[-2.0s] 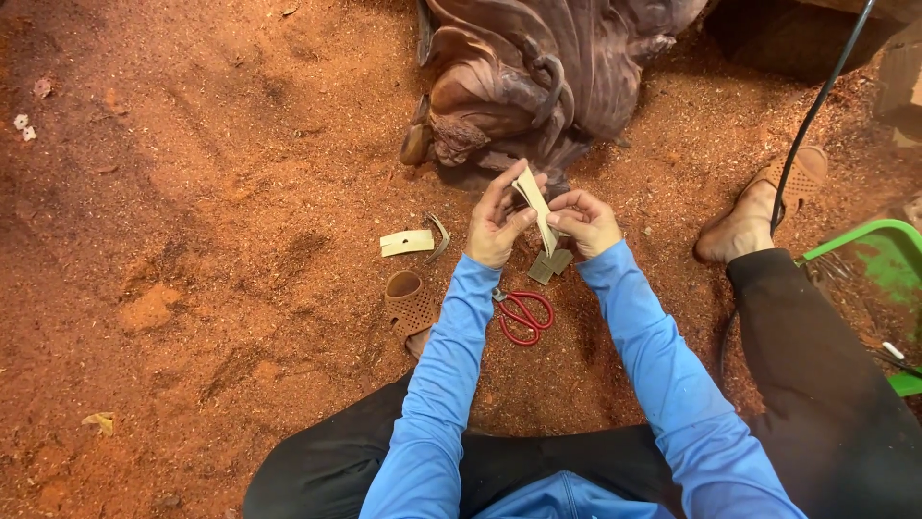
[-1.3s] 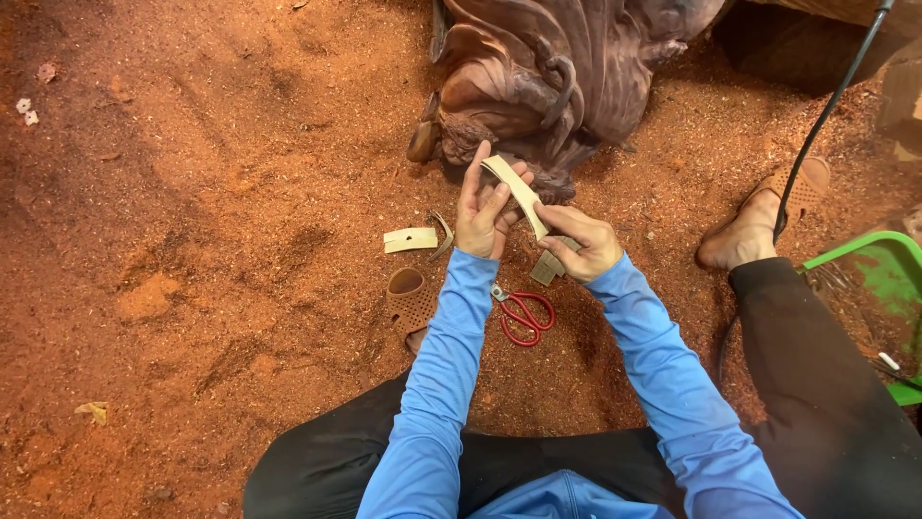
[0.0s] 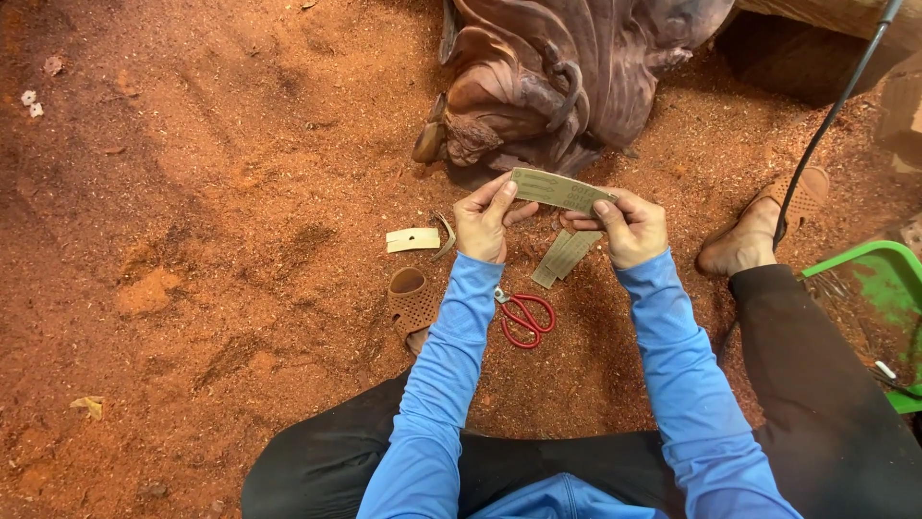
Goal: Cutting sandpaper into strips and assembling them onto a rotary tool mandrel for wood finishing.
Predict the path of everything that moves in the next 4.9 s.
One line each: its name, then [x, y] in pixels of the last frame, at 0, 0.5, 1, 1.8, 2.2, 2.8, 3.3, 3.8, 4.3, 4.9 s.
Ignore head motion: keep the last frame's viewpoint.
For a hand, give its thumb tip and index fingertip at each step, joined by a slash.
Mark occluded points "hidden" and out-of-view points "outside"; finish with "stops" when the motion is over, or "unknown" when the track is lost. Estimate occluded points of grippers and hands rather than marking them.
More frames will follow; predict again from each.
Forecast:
beige sandpaper strip stack: [560, 192] [562, 192] [569, 192] [571, 186] [568, 203] [565, 210] [381, 111] [396, 155] [453, 177] [470, 194]
red-handled scissors: [520, 313] [520, 313] [520, 313] [520, 313] [520, 313] [520, 313] [504, 308] [503, 296] [509, 244] [502, 250]
left hand: [513, 185]/[511, 174] [514, 186]/[512, 176] [518, 187]/[517, 176] [558, 203]/[558, 200] [548, 205]/[550, 199] [553, 216]/[548, 203] [369, 113]/[365, 106] [389, 152]/[389, 145] [445, 169]/[446, 164] [466, 187]/[469, 182]
right hand: [600, 202]/[589, 191] [605, 198]/[591, 188] [617, 191]/[609, 176] [571, 204]/[580, 194] [580, 211]/[587, 188] [569, 216]/[575, 208] [515, 324]/[518, 292] [509, 312]/[497, 294] [500, 268]/[492, 211] [492, 276]/[483, 228]

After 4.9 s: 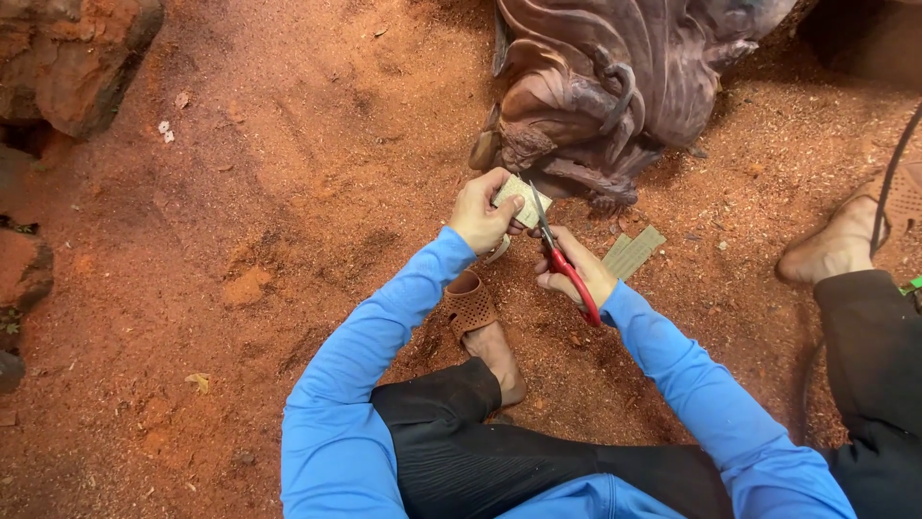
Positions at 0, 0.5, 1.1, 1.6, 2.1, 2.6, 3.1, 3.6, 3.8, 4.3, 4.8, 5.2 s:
beige sandpaper strip stack: [523, 200] [522, 196] [523, 203] [515, 226] [542, 217] [529, 224] [553, 217] [607, 199] [595, 223] [426, 217] [404, 251] [405, 250]
red-handled scissors: [556, 255] [558, 258] [560, 258] [565, 260] [568, 264] [569, 261] [566, 268] [636, 227] [630, 225] [565, 273] stops
left hand: [518, 194]/[522, 190] [519, 194]/[526, 189] [523, 201]/[529, 197] [520, 218]/[521, 215] [525, 215]/[529, 223] [532, 220]/[540, 243] [530, 228]/[545, 260] [557, 232]/[563, 239] [554, 253]/[557, 239] [504, 187]/[500, 186] [522, 215]/[520, 216] [523, 214]/[523, 214]
right hand: [546, 281]/[537, 234] [556, 288]/[536, 239] [557, 287]/[540, 236] [569, 287]/[549, 243] [567, 298]/[538, 244] [567, 292]/[543, 242] [561, 298]/[559, 238] [584, 249]/[617, 194] [585, 242]/[614, 189] [545, 297]/[542, 251] [540, 301]/[533, 244] [561, 302]/[537, 255]

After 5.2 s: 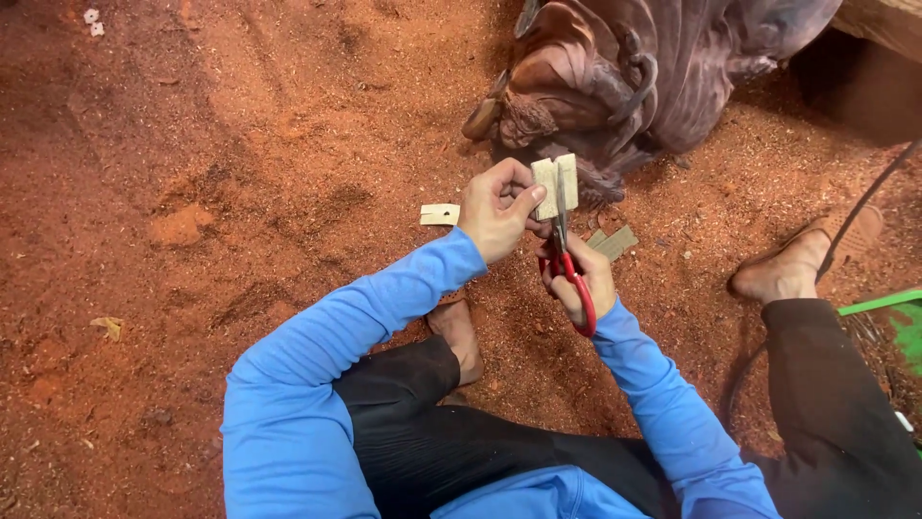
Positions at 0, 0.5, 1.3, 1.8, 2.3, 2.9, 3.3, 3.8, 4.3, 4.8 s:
beige sandpaper strip stack: [555, 186] [557, 195] [513, 159] [576, 221] [595, 199] [561, 216] stops
beige sandpaper strip stack: [612, 244] [612, 244] [612, 244] [612, 244] [612, 244] [612, 244] [640, 209] [672, 196] [724, 192] [728, 187]
red-handled scissors: [563, 257] [557, 257] [549, 301] [575, 297] stops
left hand: [540, 186]/[538, 186] [541, 200]/[539, 203] [509, 176]/[500, 145] [544, 258]/[542, 226] [565, 234]/[556, 204] [538, 238]/[531, 209] [545, 207]/[536, 181] [665, 208]/[662, 249] stops
right hand: [558, 283]/[541, 231] [553, 279]/[536, 244] [549, 312]/[556, 293] [595, 225]/[593, 205] [610, 219]/[600, 204] [572, 277]/[597, 235] [621, 258]/[622, 241] [694, 225]/[679, 214] [709, 212]/[713, 202] [713, 212]/[719, 205]

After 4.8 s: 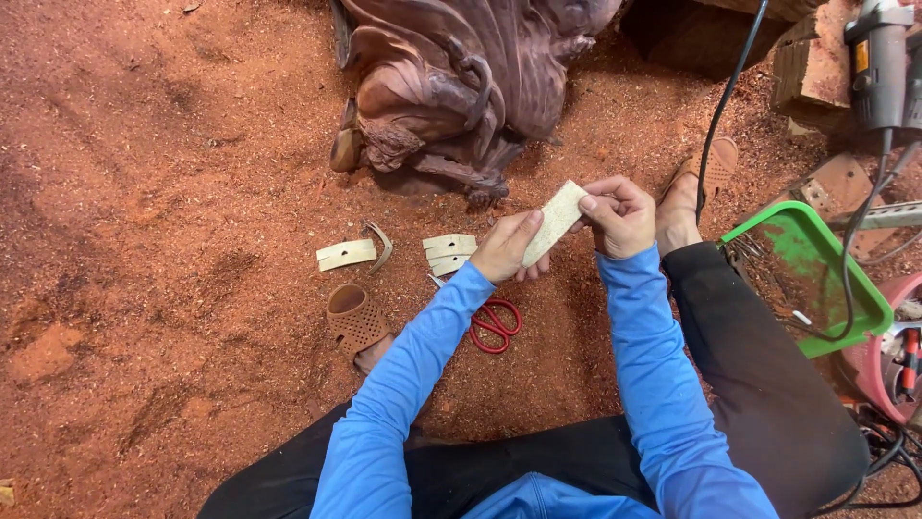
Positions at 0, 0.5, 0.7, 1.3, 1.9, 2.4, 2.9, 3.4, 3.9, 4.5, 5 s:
beige sandpaper strip stack: [552, 222] [574, 191] [571, 194] [540, 223] [545, 221] [455, 186] [339, 184] [371, 174] [490, 185] [541, 191] [549, 186]
red-handled scissors: [488, 320] [488, 320] [488, 320] [488, 320] [488, 320] [488, 320] [469, 310] [475, 316] [516, 235] [501, 247] [500, 253]
left hand: [535, 210]/[547, 239] [542, 222]/[528, 190] [522, 212]/[515, 188] [522, 219]/[521, 216] [519, 213]/[515, 203] [439, 178]/[442, 181] [362, 175]/[362, 179] [362, 168]/[361, 173] [409, 169]/[410, 172] [440, 188]/[442, 192] [443, 195]/[447, 196]
right hand: [585, 198]/[590, 189] [629, 182]/[634, 177] [623, 188]/[629, 182] [564, 200]/[542, 191] [541, 218]/[541, 205] [493, 267]/[497, 250] [494, 331]/[476, 292] [472, 346]/[480, 312] [479, 258]/[473, 206] [488, 281]/[468, 225] [488, 286]/[461, 230]

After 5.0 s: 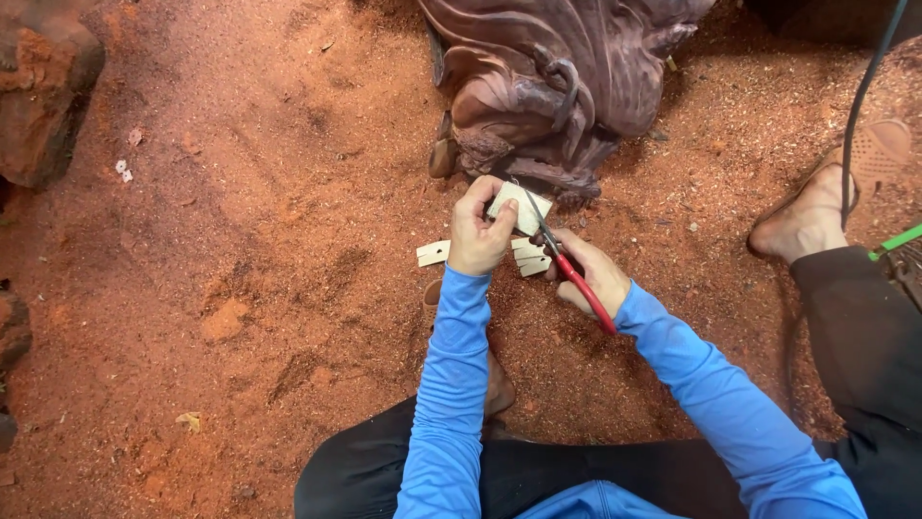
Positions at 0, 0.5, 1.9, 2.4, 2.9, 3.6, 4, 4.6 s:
beige sandpaper strip stack: [520, 208] [522, 204] [548, 222] [560, 216] [569, 226] [602, 229] [610, 233] [546, 190]
red-handled scissors: [560, 259] [558, 259] [590, 255] [582, 254] [585, 256] [661, 214] [655, 213] [545, 266]
left hand: [513, 202]/[517, 203] [516, 198]/[519, 198] [551, 218]/[548, 225] [557, 207]/[561, 216] [554, 204]/[562, 219] [591, 208]/[602, 219] [600, 236]/[597, 225] [537, 195]/[533, 194]
right hand: [565, 291]/[538, 235] [563, 286]/[541, 240] [595, 280]/[570, 237] [592, 277]/[574, 232] [588, 280]/[583, 227] [627, 226]/[654, 175] [632, 224]/[654, 175] [570, 276]/[561, 231]

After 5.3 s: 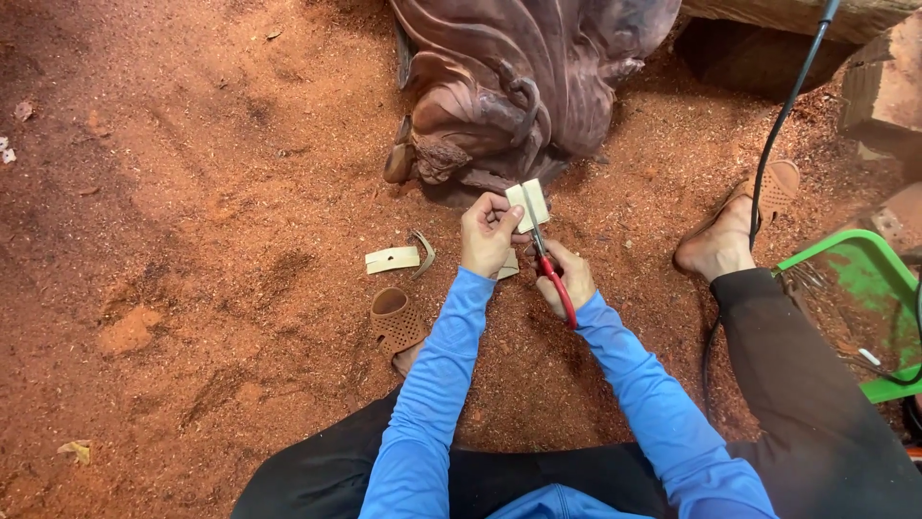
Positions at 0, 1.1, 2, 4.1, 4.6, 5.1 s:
beige sandpaper strip stack: [527, 205] [460, 124] [524, 240] [594, 256] stops
red-handled scissors: [546, 262] [731, 280] outside hidden hidden hidden
red and black rotary tool: hidden hidden outside outside [738, 421] [688, 454]
left hand: [518, 206]/[515, 209] [504, 143]/[503, 118] [624, 251]/[613, 233] outside [753, 505]/[748, 401] [659, 505]/[642, 424]
right hand: [545, 281]/[531, 248] [733, 304]/[741, 251] outside unknown

